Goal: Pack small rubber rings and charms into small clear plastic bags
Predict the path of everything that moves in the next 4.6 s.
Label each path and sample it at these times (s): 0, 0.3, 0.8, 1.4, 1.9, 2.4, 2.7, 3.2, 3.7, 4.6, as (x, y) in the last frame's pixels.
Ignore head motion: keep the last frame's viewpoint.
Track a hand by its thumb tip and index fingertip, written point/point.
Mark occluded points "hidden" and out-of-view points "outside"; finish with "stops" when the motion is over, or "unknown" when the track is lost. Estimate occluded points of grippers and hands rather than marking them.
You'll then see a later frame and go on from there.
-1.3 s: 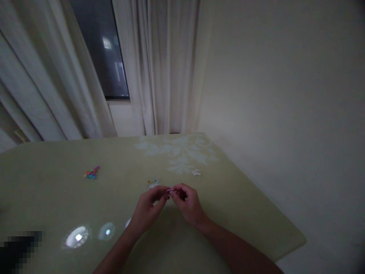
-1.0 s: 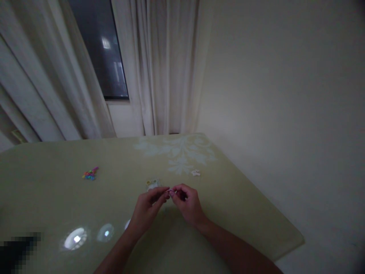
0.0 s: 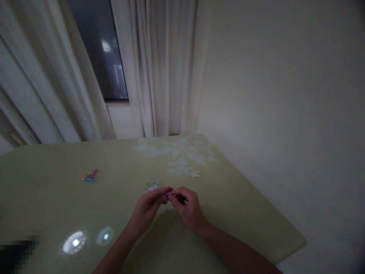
bunch of small pastel rubber rings: (168, 196) (167, 196) (156, 188) (148, 184) (156, 186) (168, 201) (168, 198) (165, 196) (162, 193) (165, 196)
left hand: (166, 196)/(171, 189) (166, 196)/(170, 192) (159, 190)/(158, 190) (151, 184)/(149, 183) (157, 189)/(156, 187) (169, 202)/(168, 202) (168, 199)/(168, 196) (166, 195)/(166, 196) (163, 193)/(163, 191) (166, 196)/(165, 193)
right hand: (169, 195)/(168, 196) (169, 196)/(166, 198) (173, 188)/(172, 190) (174, 195)/(174, 196) (172, 201)/(173, 199) (168, 196)/(170, 201) (168, 195)/(169, 200) (166, 195)/(169, 197) (168, 196)/(166, 190) (166, 194)/(168, 197)

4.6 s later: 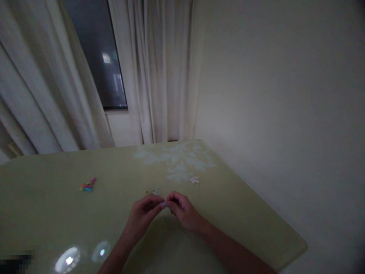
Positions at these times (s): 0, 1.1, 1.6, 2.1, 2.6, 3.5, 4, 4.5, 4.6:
bunch of small pastel rubber rings: (164, 204) (159, 202) (166, 207) (139, 187) (146, 192) (164, 203) (163, 205) (165, 202) (166, 202)
left hand: (165, 205)/(164, 201) (160, 203)/(161, 202) (166, 207)/(167, 205) (143, 189)/(143, 188) (149, 192)/(148, 192) (164, 206)/(167, 200) (164, 206)/(166, 203) (167, 202)/(166, 200) (167, 202)/(167, 199)
right hand: (166, 202)/(168, 205) (170, 211)/(170, 209) (167, 206)/(169, 209) (146, 246)/(143, 223) (150, 232)/(151, 225) (167, 198)/(167, 205) (166, 201)/(166, 207) (163, 204)/(165, 203) (164, 204)/(165, 203)

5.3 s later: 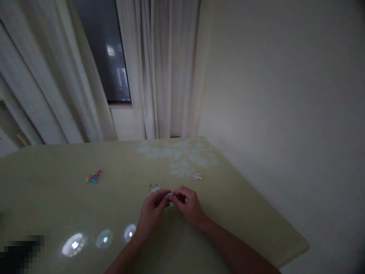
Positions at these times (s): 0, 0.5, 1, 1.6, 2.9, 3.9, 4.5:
bunch of small pastel rubber rings: (170, 196) (170, 197) (173, 196) (171, 196) (172, 197) (162, 193) (163, 197)
left hand: (171, 197)/(171, 193) (171, 197)/(170, 195) (172, 198)/(174, 193) (171, 198)/(173, 193) (168, 198)/(173, 190) (156, 201)/(153, 185) (156, 202)/(153, 185)
right hand: (169, 198)/(170, 198) (168, 198)/(169, 199) (172, 198)/(171, 198) (169, 198)/(170, 200) (171, 199)/(172, 201) (164, 194)/(164, 196) (172, 187)/(171, 186)

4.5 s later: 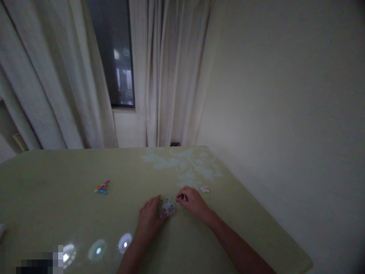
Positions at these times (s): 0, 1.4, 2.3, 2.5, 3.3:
small clear plastic bag with charms: (167, 207) (177, 212) (173, 206) stops
bunch of small white rubber rings: (205, 189) hidden (175, 201) stops
left hand: (164, 215)/(160, 196) (175, 218)/(174, 206) (164, 213)/(171, 205) (164, 214)/(172, 208) (166, 209)/(168, 197)
right hand: (180, 199)/(178, 197) (177, 223)/(174, 207) (170, 211)/(170, 211) (171, 209)/(173, 212) (173, 211)/(171, 194)

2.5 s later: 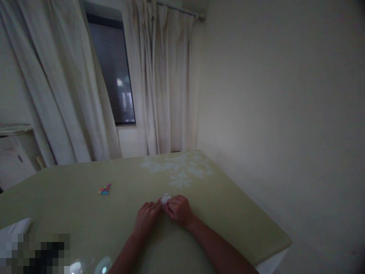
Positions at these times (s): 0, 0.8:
left hand: (158, 211)/(166, 206) (160, 208)/(163, 196)
right hand: (164, 206)/(167, 210) (165, 207)/(164, 192)

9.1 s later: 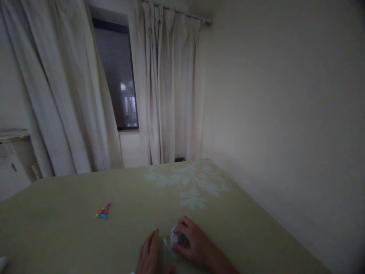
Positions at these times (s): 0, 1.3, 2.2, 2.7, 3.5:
right hand: (175, 254)/(174, 237) (175, 270)/(170, 231) outside/(170, 231) (178, 270)/(170, 233) (178, 271)/(171, 234)

